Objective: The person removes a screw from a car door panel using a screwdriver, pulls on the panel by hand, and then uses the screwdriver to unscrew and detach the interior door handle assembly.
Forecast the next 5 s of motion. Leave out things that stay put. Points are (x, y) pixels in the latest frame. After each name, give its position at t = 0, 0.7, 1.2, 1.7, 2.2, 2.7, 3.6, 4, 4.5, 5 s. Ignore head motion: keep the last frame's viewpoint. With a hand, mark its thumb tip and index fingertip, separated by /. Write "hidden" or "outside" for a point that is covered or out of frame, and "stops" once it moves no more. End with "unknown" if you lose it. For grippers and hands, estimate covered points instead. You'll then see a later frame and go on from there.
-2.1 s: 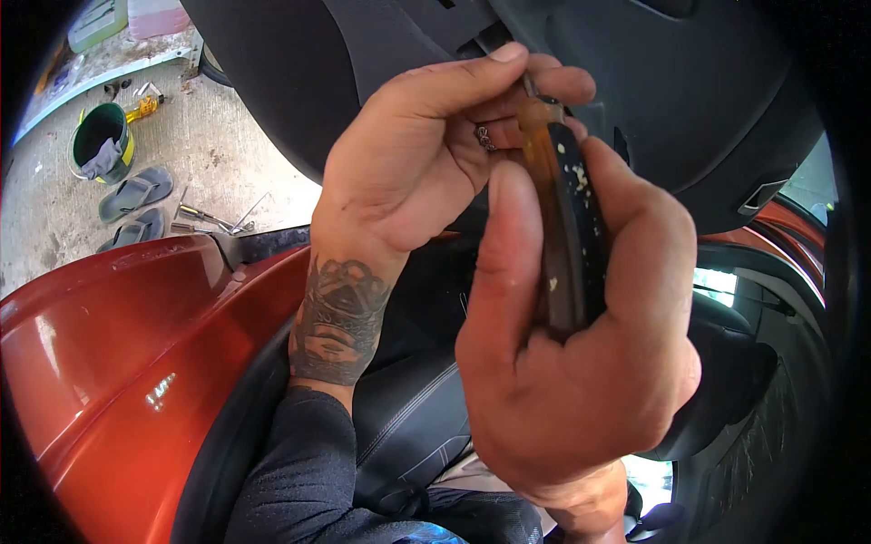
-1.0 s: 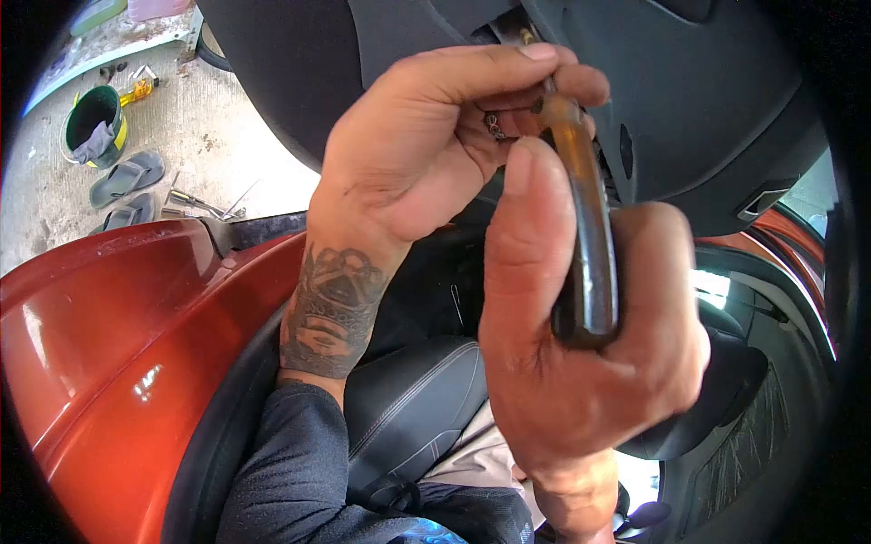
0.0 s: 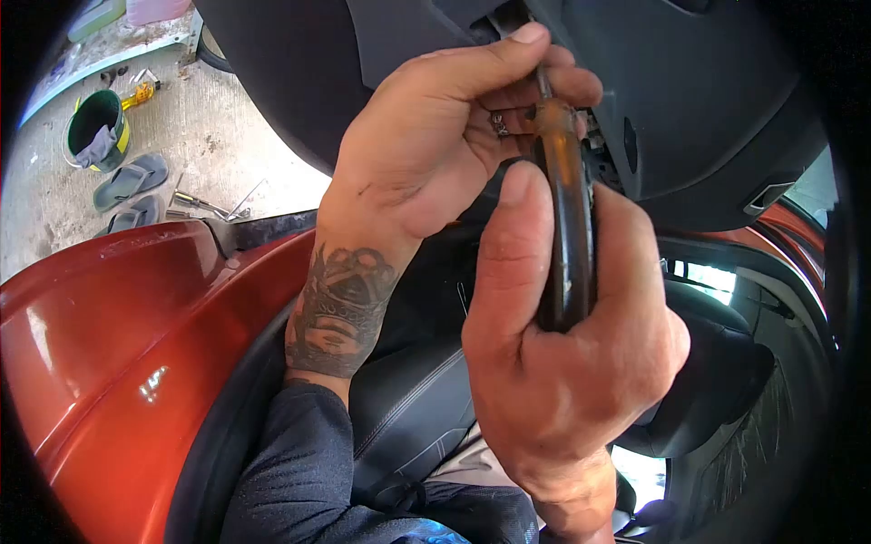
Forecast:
amber and black handled screwdriver: (563, 166) (576, 167) (577, 170) (568, 173) (576, 158) (572, 162) (577, 161) (582, 159) (603, 154) (598, 156)
left hand: (520, 23)/(563, 64) (488, 84)/(491, 33) (494, 112)/(509, 36) (498, 114)/(491, 39) (514, 115)/(498, 61) (534, 111)/(530, 43) (554, 123)/(545, 53) (540, 103)/(537, 45) (519, 83)/(503, 50) (483, 34)/(550, 72)
right hand: (514, 181)/(565, 180) (545, 197)/(569, 195) (540, 207)/(576, 176) (541, 202)/(521, 260) (572, 180)/(518, 283) (555, 192)/(531, 303) (584, 189)/(536, 312) (603, 180)/(547, 297) (659, 144)/(564, 261) (640, 169)/(629, 254)

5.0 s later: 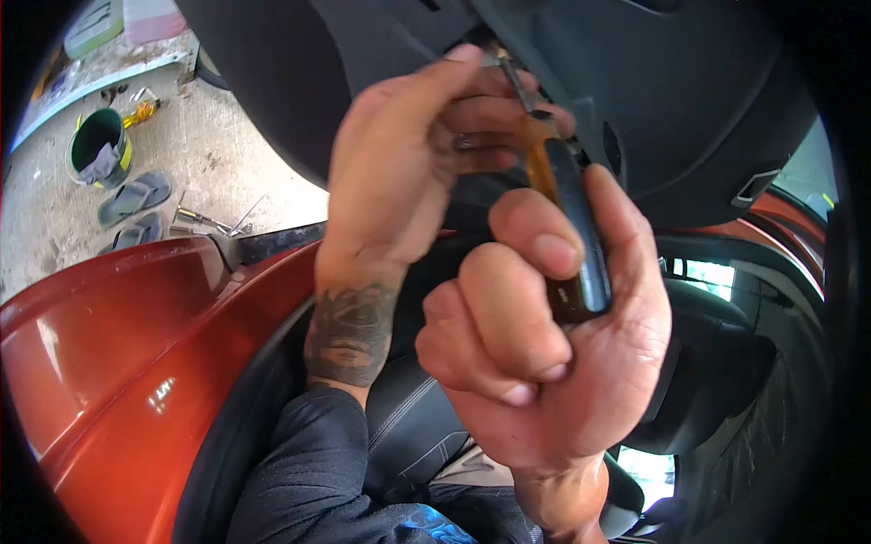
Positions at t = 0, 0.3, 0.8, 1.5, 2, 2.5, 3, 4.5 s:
amber and black handled screwdriver: (551, 166) (555, 160) (547, 181) (535, 159) (534, 121) (520, 158) (509, 167) (526, 175)
left hand: (456, 58)/(520, 88) (483, 75)/(534, 76) (473, 59)/(520, 66) (490, 71)/(536, 73) (481, 54)/(521, 65) (488, 63)/(528, 71) (471, 53)/(509, 57) (485, 59)/(521, 74)
right hand: (600, 173)/(573, 250) (610, 171)/(571, 252) (538, 237)/(525, 177) (515, 190)/(552, 149) (540, 154)/(555, 132) (497, 192)/(548, 131) (528, 227)/(558, 170) (497, 184)/(546, 134)

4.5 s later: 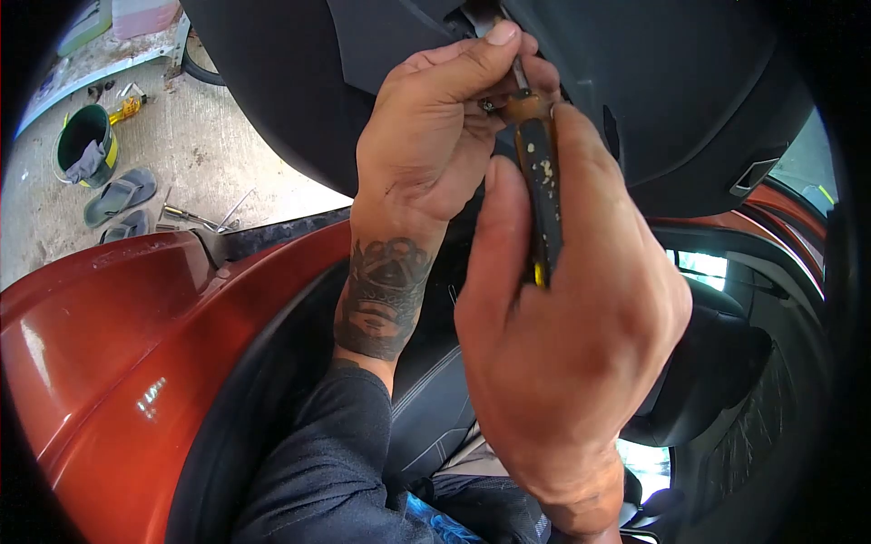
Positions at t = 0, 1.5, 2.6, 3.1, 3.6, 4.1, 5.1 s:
amber and black handled screwdriver: (536, 150) (547, 130) (518, 135) (522, 134) (531, 148) (542, 149) (540, 137)
left hand: (489, 31)/(526, 48) (478, 20)/(521, 29) (465, 20)/(512, 30) (470, 31)/(514, 33) (457, 24)/(512, 46) (506, 25)/(536, 50) (503, 45)/(539, 62)
right hand: (510, 153)/(561, 102) (520, 135)/(575, 97) (495, 143)/(553, 109) (490, 147)/(552, 117) (474, 157)/(540, 128) (482, 145)/(549, 134) (524, 166)/(545, 177)

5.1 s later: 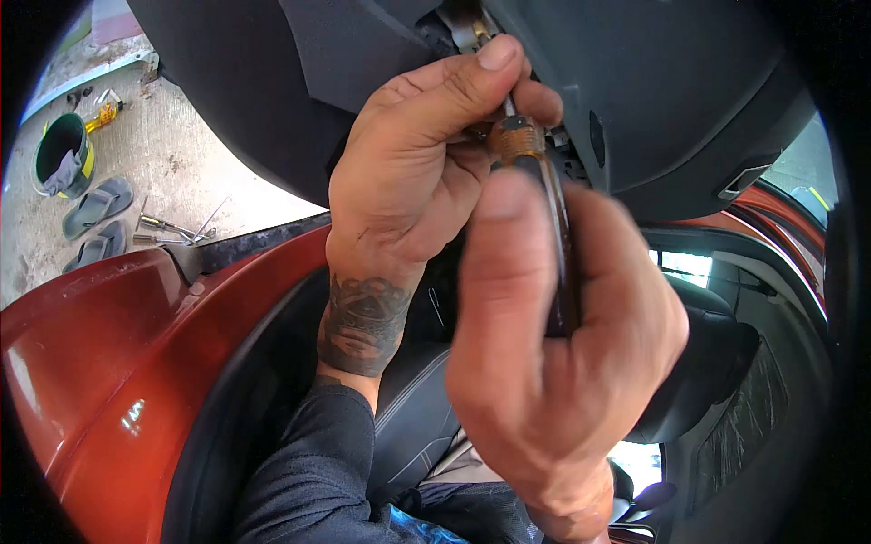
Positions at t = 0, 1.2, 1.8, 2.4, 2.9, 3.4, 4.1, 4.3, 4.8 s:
amber and black handled screwdriver: (524, 152) (546, 193) (536, 193) (630, 426) (577, 520) hidden hidden hidden hidden
left hand: (484, 46)/(524, 65) (462, 46)/(514, 71) (466, 48)/(523, 64) (476, 77)/(462, 31) (481, 71)/(484, 55) (490, 83)/(462, 22) (467, 113)/(436, 16) (464, 107)/(449, 10) (482, 111)/(468, 8)
right hand: (506, 190)/(529, 199) (506, 219)/(583, 146) (474, 248)/(603, 114) (624, 472)/(654, 436) (572, 528)/(583, 520) (509, 183)/(542, 131) (469, 114)/(465, 33) (461, 121)/(456, 36) (440, 108)/(459, 30)

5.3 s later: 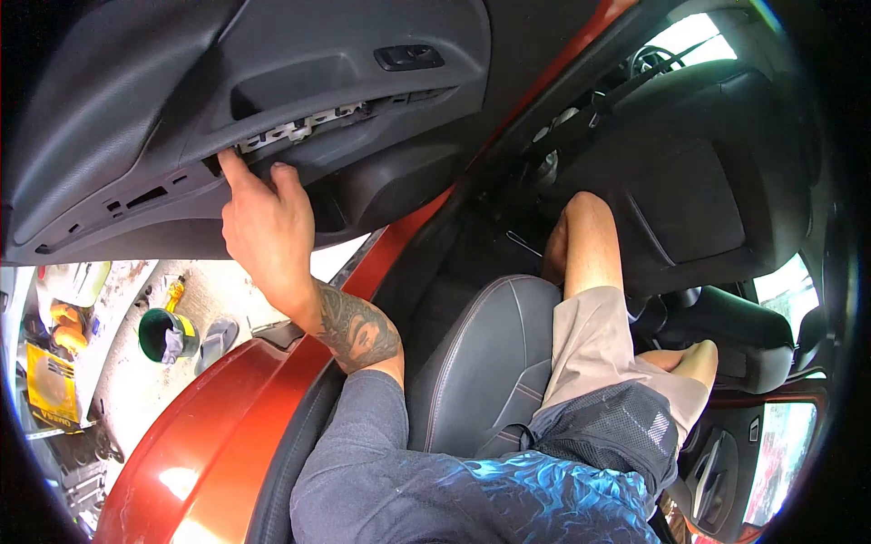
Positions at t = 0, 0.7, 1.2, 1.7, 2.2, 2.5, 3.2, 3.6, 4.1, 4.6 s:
amber and black handled screwdriver: hidden hidden hidden (709, 452) (753, 371) (730, 414) (809, 250) hidden hidden outside
left hand: (276, 163)/(225, 133) (276, 165)/(232, 142) (271, 161)/(234, 142) (266, 163)/(227, 152) (266, 167)/(232, 147) (266, 173)/(230, 151) (497, 329)/(465, 319) (502, 340)/(475, 320) (462, 447)/(425, 442) (456, 450)/(413, 442)
right hand: (276, 166)/(237, 138) (287, 164)/(248, 133) (276, 154)/(230, 134) (706, 425)/(716, 426) (749, 383)/(759, 374) (733, 416)/(739, 416) (811, 269)/(820, 262) unknown

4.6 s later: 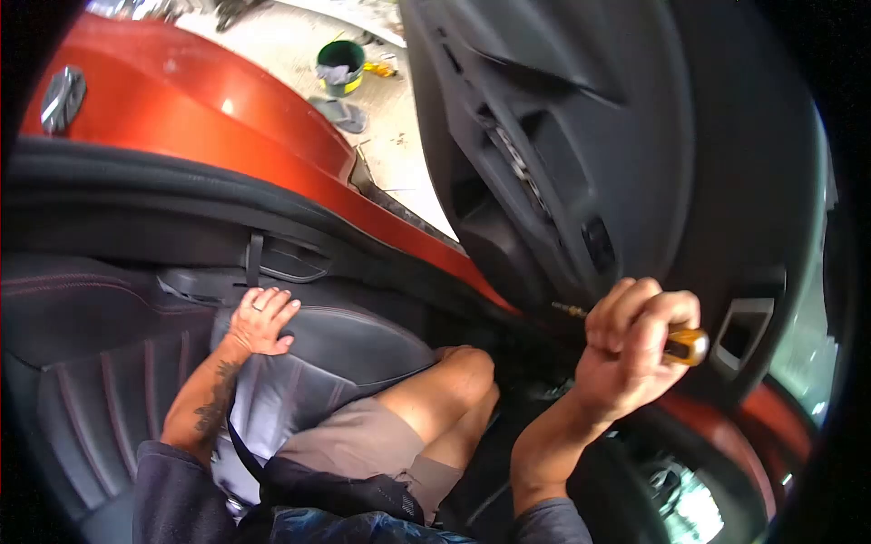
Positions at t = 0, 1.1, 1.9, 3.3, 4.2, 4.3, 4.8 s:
amber and black handled screwdriver: (674, 344) (392, 218) (356, 197) hidden hidden hidden hidden
left hand: (291, 339)/(295, 302) (374, 225)/(405, 222) (357, 209)/(370, 189) (394, 162)/(385, 136) stops
right hand: (637, 333)/(640, 330) (379, 272)/(360, 239) (521, 131)/(529, 117) (512, 137)/(524, 132) (503, 136)/(514, 129) stops

